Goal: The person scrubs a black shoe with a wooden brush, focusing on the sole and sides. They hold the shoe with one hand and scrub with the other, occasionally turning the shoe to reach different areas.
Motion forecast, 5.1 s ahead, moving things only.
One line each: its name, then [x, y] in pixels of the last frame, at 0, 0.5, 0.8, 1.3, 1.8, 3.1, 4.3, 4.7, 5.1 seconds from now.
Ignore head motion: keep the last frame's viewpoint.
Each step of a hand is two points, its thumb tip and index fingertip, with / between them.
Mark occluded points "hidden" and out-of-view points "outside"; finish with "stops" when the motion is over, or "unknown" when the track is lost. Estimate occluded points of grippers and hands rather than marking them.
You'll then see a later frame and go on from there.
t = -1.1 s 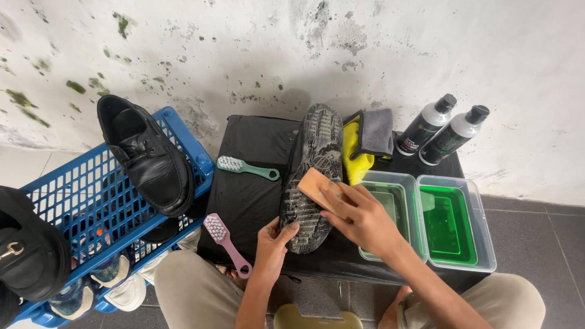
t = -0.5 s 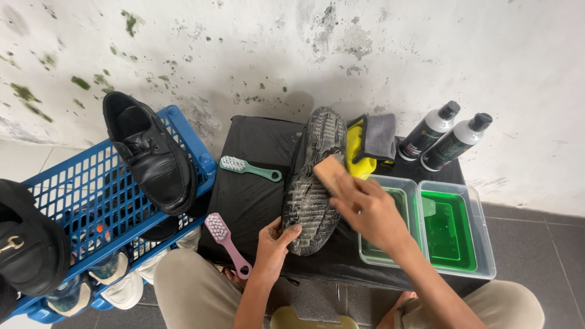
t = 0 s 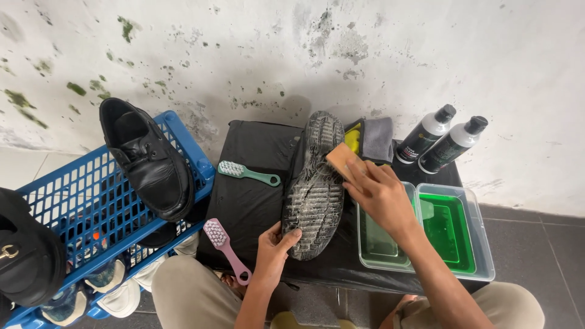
wooden scrub brush: [347, 164] [336, 144] [316, 160] [309, 144] [311, 132] [318, 144] [315, 176] [328, 127] [316, 174]
left hand: [299, 230]/[281, 216] [301, 232]/[299, 227] [304, 232]/[283, 218] [309, 223]/[301, 219] [301, 222]/[298, 216] [306, 224]/[300, 220] [311, 229]/[304, 223] [313, 227]/[304, 221] [315, 226]/[308, 223]
right hand: [347, 187]/[349, 164] [337, 162]/[338, 142] [323, 184]/[315, 164] [309, 155]/[304, 142] [312, 144]/[306, 128] [314, 155]/[309, 142] [313, 190]/[312, 176] [326, 143]/[324, 124] [309, 183]/[313, 169]

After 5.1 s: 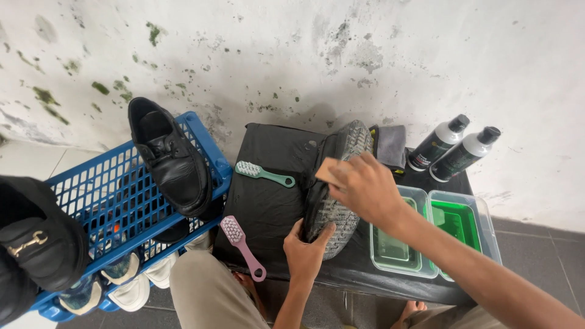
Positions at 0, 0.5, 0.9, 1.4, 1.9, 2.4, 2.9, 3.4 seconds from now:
wooden scrub brush: [335, 174] [311, 232] [337, 179] [315, 223] [336, 179] [313, 246] [331, 191] [353, 132]
left hand: [334, 223]/[326, 220] [328, 231]/[324, 230] [336, 235]/[317, 221] [329, 241]/[320, 223] [335, 237]/[320, 228] [323, 245]/[317, 248] [335, 240]/[321, 230] [335, 238]/[322, 229]
right hand: [329, 182]/[333, 168] [313, 238]/[313, 232] [339, 191]/[339, 175] [316, 235]/[314, 224] [336, 193]/[338, 175] [316, 262]/[309, 246] [340, 211]/[331, 196] [355, 144]/[353, 131]

